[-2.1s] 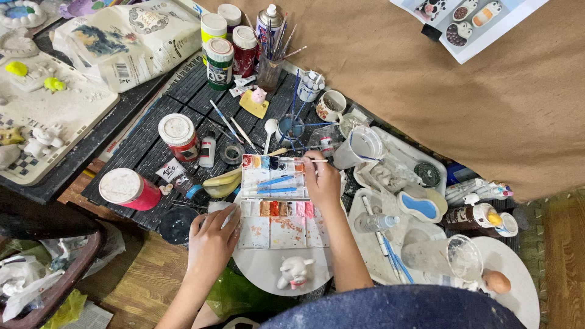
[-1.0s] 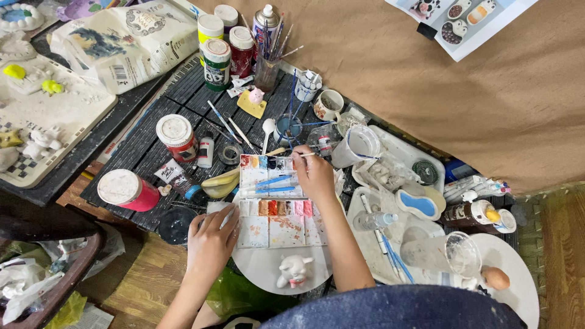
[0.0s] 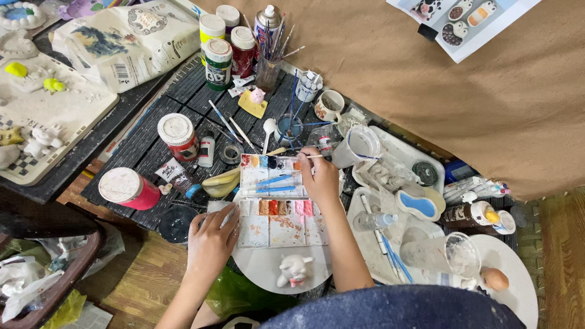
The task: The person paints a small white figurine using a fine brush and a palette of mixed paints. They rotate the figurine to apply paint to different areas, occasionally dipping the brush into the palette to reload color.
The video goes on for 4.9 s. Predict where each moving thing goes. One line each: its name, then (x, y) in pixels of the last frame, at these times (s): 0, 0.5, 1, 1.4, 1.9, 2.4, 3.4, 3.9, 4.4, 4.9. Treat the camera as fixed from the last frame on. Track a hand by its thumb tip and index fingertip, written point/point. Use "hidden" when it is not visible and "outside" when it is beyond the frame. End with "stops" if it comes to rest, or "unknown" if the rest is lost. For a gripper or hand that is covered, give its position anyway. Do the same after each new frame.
fine wooden paintbrush: (303, 157) (301, 157) (301, 158) (326, 147) (308, 123) (322, 150) (305, 166) (340, 203) (342, 205) (311, 165)
left hand: (235, 231)/(236, 211) (236, 229)/(236, 211) (235, 228)/(236, 211) (235, 231)/(236, 212) (236, 231)/(236, 212) (236, 231)/(236, 212) (236, 231)/(236, 212) (236, 234)/(236, 212) (255, 265)/(255, 244) (248, 260)/(247, 243)
right hand: (302, 156)/(302, 154) (301, 156)/(303, 154) (301, 158)/(302, 156) (330, 142)/(327, 142) (298, 124)/(302, 122) (322, 148)/(322, 152) (304, 166)/(307, 163) (359, 204)/(355, 202) (342, 206)/(344, 204) (305, 166)/(308, 163)

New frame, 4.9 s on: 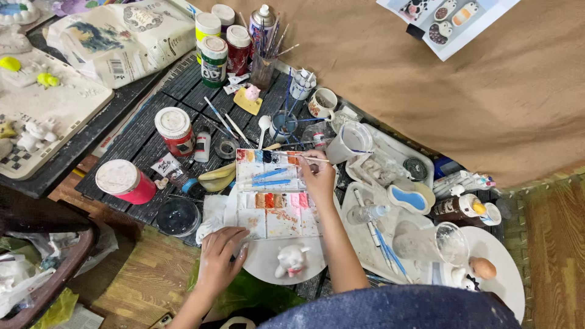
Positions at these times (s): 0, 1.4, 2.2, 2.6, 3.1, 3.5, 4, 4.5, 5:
fine wooden paintbrush: (306, 158) (352, 202) (347, 268) (345, 277) stops
left hand: (245, 248)/(244, 232) (245, 255)/(244, 238) (279, 279)/(286, 240) (280, 270)/(288, 242) stops
right hand: (300, 159)/(303, 156) (361, 203)/(359, 201) (346, 267)/(341, 263) (330, 271)/(333, 264) (327, 268)/(330, 267) stops

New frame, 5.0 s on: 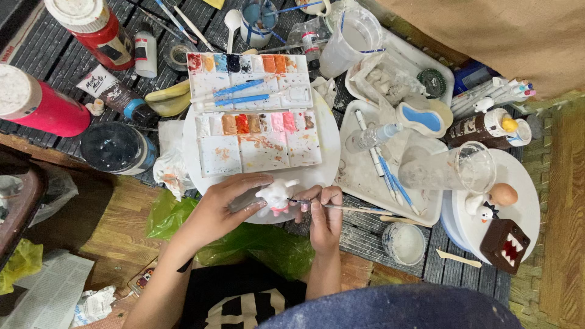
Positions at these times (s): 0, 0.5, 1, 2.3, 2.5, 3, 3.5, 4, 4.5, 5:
fine wooden paintbrush: (338, 207) (338, 203) (338, 210) (341, 218) (345, 217) (338, 226) (336, 232) stops
right hand: (316, 200)/(321, 199) (320, 201)/(322, 198) (317, 202)/(319, 200) (324, 207)/(325, 208) (330, 205)/(331, 206) (319, 211)/(321, 211) (313, 214)/(318, 214) stops

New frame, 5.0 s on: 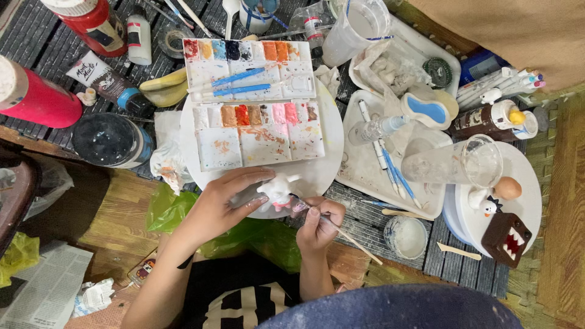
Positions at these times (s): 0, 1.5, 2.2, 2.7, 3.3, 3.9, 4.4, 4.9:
fine wooden paintbrush: (335, 228) (349, 204) (341, 211) (313, 201) (311, 198) (315, 194) (320, 201) (326, 214)
small white figurine with pink details: (278, 191) (275, 192) (255, 199) (244, 202) (247, 197) (245, 196) (248, 199) (263, 207)
white folding paint palette: (253, 103) (253, 103) (262, 111) (257, 103) stops
left hand: (261, 203)/(269, 174) (256, 202)/(264, 174) (235, 221)/(217, 184) (251, 227)/(225, 175) (254, 220)/(233, 180) (269, 218)/(215, 175) (268, 229)/(232, 180) (276, 233)/(244, 190)
right hand: (312, 209)/(319, 207) (349, 195)/(342, 200) (309, 201)/(310, 197) (292, 200)/(293, 196) (293, 198)/(298, 191) (304, 194)/(304, 190) (311, 200)/(310, 196) (308, 207)/(305, 203)

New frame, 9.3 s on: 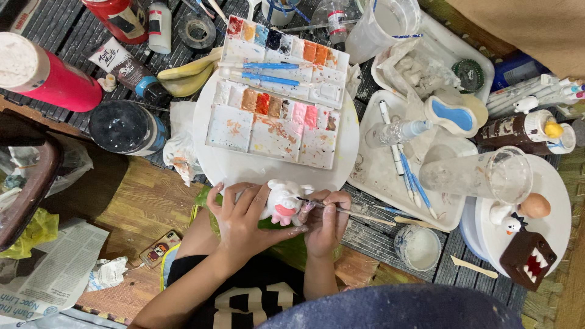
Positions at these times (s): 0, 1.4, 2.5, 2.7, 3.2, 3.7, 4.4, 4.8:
fine wooden paintbrush: (346, 211) (348, 211) (353, 138) (341, 125) (339, 71) (315, 52) (346, 205) (333, 203)
small white figurine with pink details: (284, 202) (284, 201) (261, 172) (263, 172) (263, 175) (264, 175) (270, 178) (273, 181)
left hand: (298, 227)/(267, 186) (298, 228)/(266, 185) (278, 191)/(240, 157) (278, 192)/(243, 158) (279, 194)/(246, 160) (280, 195)/(246, 161) (283, 203)/(253, 161) (287, 209)/(256, 163)
right hand: (330, 204)/(328, 200) (334, 203)/(331, 200) (329, 129)/(332, 125) (320, 116)/(320, 113) (323, 65)/(324, 62) (300, 49)/(301, 45) (318, 187)/(324, 185) (309, 190)/(313, 186)

